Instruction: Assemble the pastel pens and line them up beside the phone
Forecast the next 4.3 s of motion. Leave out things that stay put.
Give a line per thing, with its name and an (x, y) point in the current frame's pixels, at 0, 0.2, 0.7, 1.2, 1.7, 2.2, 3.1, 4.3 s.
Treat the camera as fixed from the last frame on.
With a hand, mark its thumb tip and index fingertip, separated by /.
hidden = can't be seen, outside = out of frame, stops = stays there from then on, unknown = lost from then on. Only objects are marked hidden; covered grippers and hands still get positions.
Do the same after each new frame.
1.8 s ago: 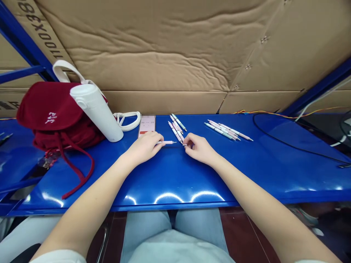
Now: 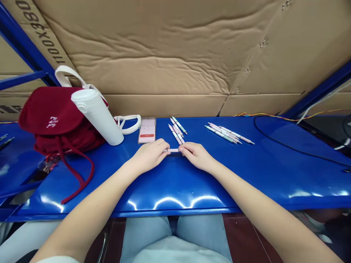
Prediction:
pink and white pen: (170, 150) (171, 151) (171, 154) (172, 152) (171, 153) (174, 154) (176, 135) (176, 135)
mint green and white pen: (220, 134) (220, 134) (220, 134) (220, 134) (220, 134) (220, 134) (225, 133) (177, 154)
right hand: (180, 149)/(177, 153) (181, 153)/(178, 145) (181, 151)/(181, 153) (181, 152)/(180, 153) (182, 153)/(181, 155) (182, 154)/(181, 157) (222, 133)/(225, 133) (183, 154)/(182, 157)

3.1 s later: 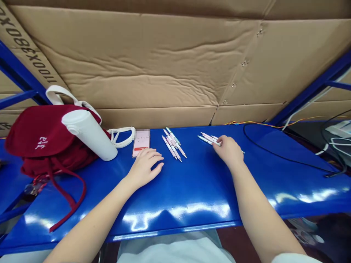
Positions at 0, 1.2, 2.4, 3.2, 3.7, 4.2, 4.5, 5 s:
mint green and white pen: (216, 143) (170, 168) (165, 171) (164, 171) (164, 170) (164, 171) (163, 169) (158, 167)
left hand: (162, 163)/(164, 159) (167, 169)/(165, 167) (163, 172)/(162, 172) (162, 172)/(163, 169) (162, 171)/(162, 171) (162, 171)/(162, 171) (161, 170)/(162, 170) (159, 168)/(158, 165)
right hand: (213, 143)/(216, 143) (176, 167)/(176, 170) (172, 171)/(172, 170) (173, 171)/(172, 172) (174, 172)/(174, 170) (175, 171)/(174, 171) (177, 171)/(176, 171) (178, 169)/(178, 170)

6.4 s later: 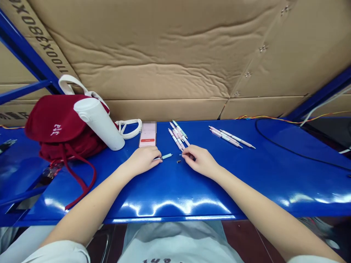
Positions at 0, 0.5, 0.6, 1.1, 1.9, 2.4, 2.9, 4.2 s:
left hand: (162, 159)/(161, 159) (165, 159)/(164, 157) (166, 159)/(165, 157) (166, 160)/(165, 158) (165, 156)/(167, 155) (165, 156)/(166, 156) (167, 158)/(168, 157) (165, 160)/(168, 159)
right hand: (185, 155)/(183, 156) (185, 156)/(183, 157) (185, 156)/(183, 157) (185, 157)/(183, 158) (182, 162)/(179, 161) (184, 158)/(181, 158) stops

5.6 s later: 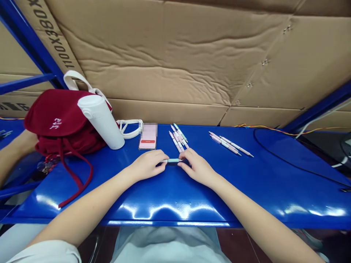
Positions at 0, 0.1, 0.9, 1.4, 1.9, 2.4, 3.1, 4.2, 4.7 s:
mint green and white pen: (169, 161) (170, 161) (171, 159) (175, 144) (178, 144) (178, 144) hidden hidden hidden
pink and white pen: (225, 144) (225, 144) (225, 144) (225, 144) (225, 144) (226, 147) (173, 161) (169, 162) (169, 161)
left hand: (166, 163)/(169, 162) (166, 163)/(170, 162) (168, 161)/(170, 160) (164, 154)/(164, 137) (163, 155)/(163, 149) (165, 158)/(164, 155) (169, 163)/(170, 160) (167, 163)/(167, 163) (167, 163)/(167, 162)
right hand: (179, 163)/(178, 161) (180, 161)/(178, 162) (179, 166)/(180, 165) (187, 153)/(189, 161) (211, 141)/(215, 145) (229, 153)/(232, 153) (182, 163)/(182, 168) (180, 165)/(181, 162) (182, 161)/(180, 164)

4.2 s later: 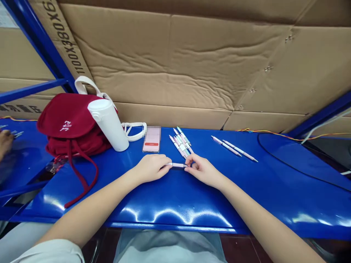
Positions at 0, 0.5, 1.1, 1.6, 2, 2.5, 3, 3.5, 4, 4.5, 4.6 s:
pink and white pen: (173, 165) (173, 164) (164, 162) (161, 163) (161, 163) (166, 164) (168, 162) stops
small metal pen tip: hidden hidden (192, 165) (179, 172) (181, 174) (183, 173) stops
left hand: (171, 166)/(171, 166) (170, 166)/(171, 166) (166, 163)/(165, 162) (178, 174)/(177, 171) (177, 173)/(175, 173) (172, 170)/(171, 163) (167, 163)/(166, 162) (168, 163)/(166, 162) stops
right hand: (184, 169)/(185, 165) (186, 165)/(184, 168) (194, 166)/(193, 167) (182, 173)/(180, 173) (184, 174)/(182, 174) (184, 171)/(180, 172) (192, 163)/(190, 164) (193, 164)/(190, 164) (192, 164)/(189, 165) (189, 164)/(187, 166) (188, 164)/(185, 166)

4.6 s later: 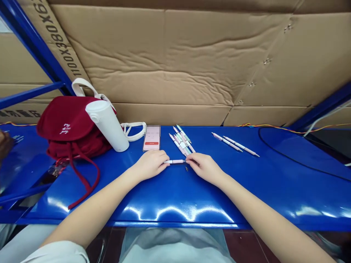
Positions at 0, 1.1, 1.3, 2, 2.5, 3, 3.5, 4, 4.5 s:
small metal pen tip: (186, 169) (192, 157) (191, 156) (185, 159) hidden hidden hidden hidden hidden
right hand: (189, 161)/(186, 163) (192, 160)/(193, 160) (190, 154)/(193, 155) (186, 159)/(187, 160) (186, 161)/(187, 165) (187, 164)/(185, 165) (184, 165)/(181, 163) (186, 163)/(183, 166) (184, 167)/(183, 163)

